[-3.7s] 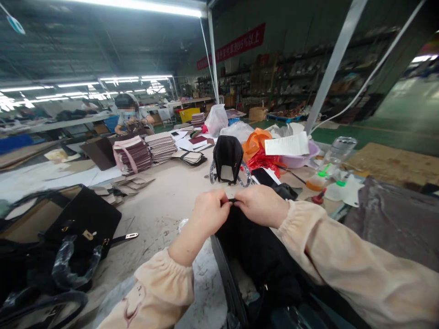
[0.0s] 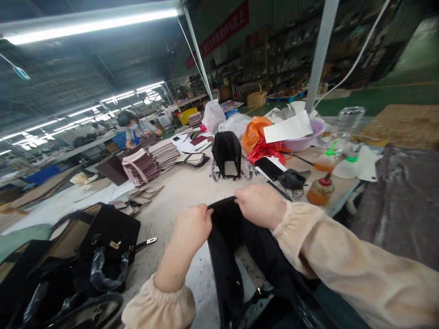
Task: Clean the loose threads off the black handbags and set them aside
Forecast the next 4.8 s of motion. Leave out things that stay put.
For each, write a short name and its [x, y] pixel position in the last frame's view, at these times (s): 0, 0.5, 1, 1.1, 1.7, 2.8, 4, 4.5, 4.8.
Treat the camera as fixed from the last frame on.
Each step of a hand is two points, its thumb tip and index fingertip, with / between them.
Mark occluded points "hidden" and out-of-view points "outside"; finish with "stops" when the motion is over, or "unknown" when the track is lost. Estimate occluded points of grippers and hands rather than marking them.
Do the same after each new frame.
left hand: [209, 210]/[205, 217] [210, 209]/[206, 217] [210, 209]/[208, 215] [210, 208]/[209, 215] [210, 209]/[209, 215] [210, 208]/[210, 213] [212, 210]/[212, 216] [215, 211]/[216, 211] [215, 211]/[216, 213]
right hand: [237, 199]/[241, 203] [237, 198]/[243, 203] [231, 203]/[223, 200] [229, 203]/[225, 203] [230, 203]/[233, 204] [224, 204]/[226, 206] [224, 206]/[221, 206] [223, 206]/[223, 207] [224, 206]/[227, 205]

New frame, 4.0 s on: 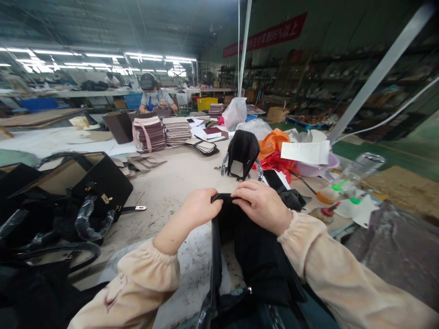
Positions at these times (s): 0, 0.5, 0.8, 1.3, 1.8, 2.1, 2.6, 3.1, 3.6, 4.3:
left hand: [220, 199]/[216, 204] [224, 201]/[224, 202] [224, 201]/[223, 203] [224, 201]/[223, 203] [224, 197]/[226, 200] [223, 201]/[225, 201] [223, 198]/[221, 204] stops
right hand: [236, 199]/[232, 198] [235, 199]/[234, 200] [235, 200]/[238, 200] [232, 199]/[232, 201] [234, 195]/[235, 199] [234, 195]/[236, 198] stops

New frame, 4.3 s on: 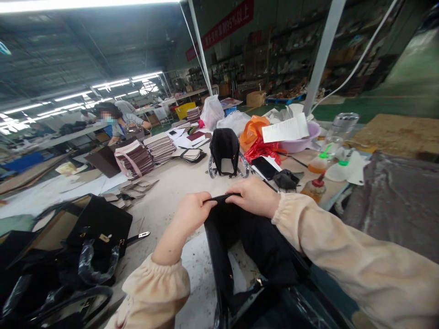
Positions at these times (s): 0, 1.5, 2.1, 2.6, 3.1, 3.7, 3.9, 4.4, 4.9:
left hand: [215, 202]/[210, 210] [222, 201]/[224, 204] [224, 201]/[222, 207] [227, 203]/[229, 198] [224, 197]/[223, 206] [233, 207]/[234, 196] [237, 198]/[234, 203] [234, 195]/[225, 204] [229, 189]/[227, 193]
right hand: [227, 199]/[227, 198] [232, 200]/[229, 196] [231, 197]/[232, 198] [231, 195]/[232, 197] [230, 200]/[233, 198] [256, 207]/[248, 205] [262, 208]/[252, 214] [290, 231]/[278, 234] [287, 236]/[277, 244]

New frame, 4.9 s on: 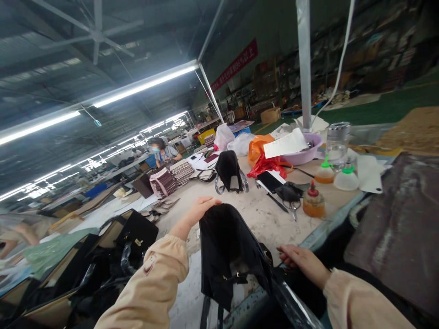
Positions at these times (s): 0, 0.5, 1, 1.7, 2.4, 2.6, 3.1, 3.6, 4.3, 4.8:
left hand: [218, 199]/[222, 203] [220, 207]/[221, 209] [223, 212]/[217, 215] [212, 212]/[212, 216] [219, 210]/[221, 208] [226, 207]/[222, 213] [226, 206]/[221, 212] [229, 207]/[230, 209] [230, 214]/[228, 212] [229, 208]/[229, 210]
right hand: [282, 245]/[278, 255] [279, 249]/[279, 259] [279, 254]/[275, 254] [280, 257]/[276, 254] stops

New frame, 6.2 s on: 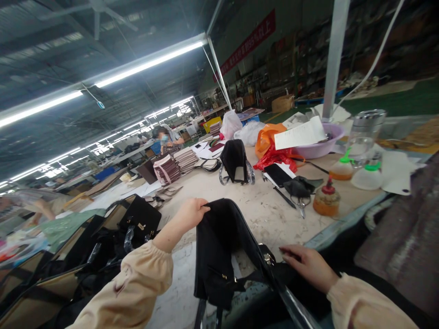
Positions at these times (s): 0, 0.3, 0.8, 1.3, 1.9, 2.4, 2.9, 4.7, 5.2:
black handbag with loose lining: [230, 256] [231, 257] [234, 255] [232, 256] [237, 254] [234, 256] [235, 254] [225, 255] [228, 244]
left hand: [208, 208]/[209, 212] [211, 211]/[209, 213] [219, 204]/[214, 210] [225, 206]/[220, 206] [228, 199]/[220, 208] [202, 188]/[215, 196] [215, 207]/[212, 212] unknown
right hand: [285, 256]/[279, 251] [285, 256]/[279, 251] [285, 256]/[279, 252] [285, 256]/[278, 251] [285, 256]/[278, 251] [285, 256]/[278, 252] [286, 257]/[279, 252] [247, 304]/[244, 285] [255, 275]/[257, 244]

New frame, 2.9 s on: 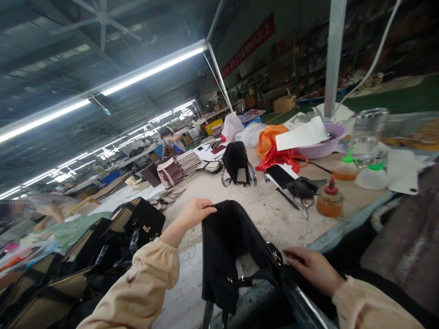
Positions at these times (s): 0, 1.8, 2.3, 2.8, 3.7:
black handbag with loose lining: [237, 256] [227, 256] [230, 246] [236, 246] [239, 261]
right hand: [289, 259]/[282, 254] [249, 305]/[246, 286] [257, 276]/[259, 245] [261, 311]/[262, 262] [221, 244]/[215, 237]

